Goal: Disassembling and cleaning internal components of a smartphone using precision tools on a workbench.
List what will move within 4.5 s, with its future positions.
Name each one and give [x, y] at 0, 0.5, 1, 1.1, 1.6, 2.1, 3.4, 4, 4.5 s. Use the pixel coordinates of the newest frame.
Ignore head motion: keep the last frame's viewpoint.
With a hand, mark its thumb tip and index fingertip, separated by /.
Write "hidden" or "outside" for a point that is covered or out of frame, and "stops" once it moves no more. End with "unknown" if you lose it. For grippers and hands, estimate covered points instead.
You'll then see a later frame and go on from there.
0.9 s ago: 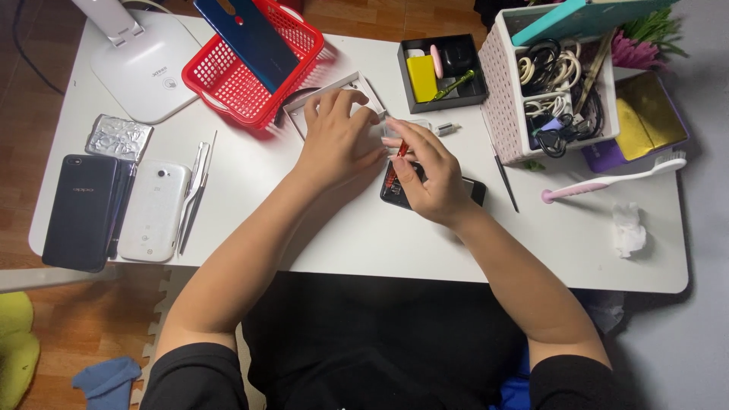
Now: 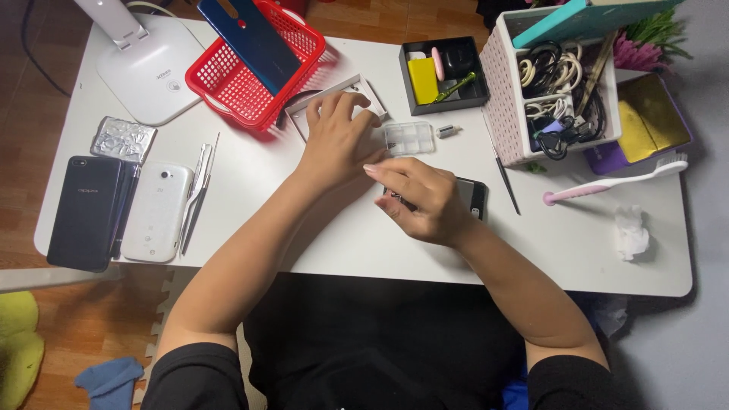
red precision screwdriver: [388, 191] [386, 181] [386, 182] [385, 182] [387, 189] [401, 169] [426, 134] [436, 130] [435, 126]
left hand: [380, 151]/[372, 125] [377, 156]/[374, 125] [374, 157]/[374, 126] [380, 153]/[373, 125] [380, 151]/[372, 126] [382, 153]/[372, 126] [393, 171]/[376, 126] [393, 165]/[378, 129] [393, 164]/[380, 129]
right hand: [373, 195]/[364, 169] [382, 186]/[363, 160] [383, 184]/[369, 154] [379, 191]/[373, 160] [379, 187]/[370, 168] [386, 175]/[393, 141] [423, 128]/[438, 101] [437, 121]/[458, 91] [441, 118]/[459, 92]

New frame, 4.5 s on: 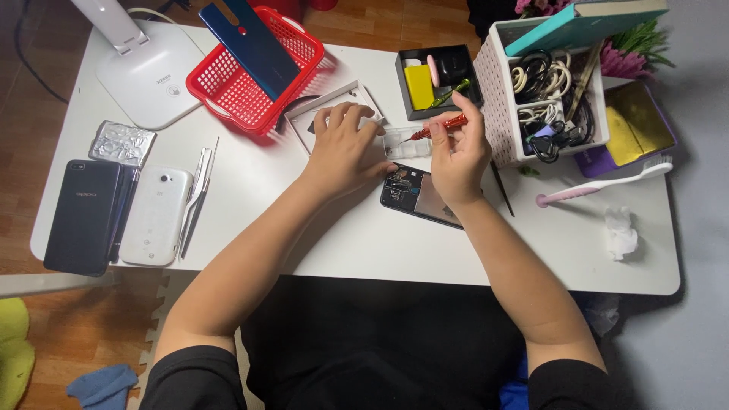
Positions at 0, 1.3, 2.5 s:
red precision screwdriver: [433, 130] [434, 145] [418, 160]
right hand: [438, 122]/[455, 98] [439, 123]/[440, 96] [412, 143]/[405, 124]

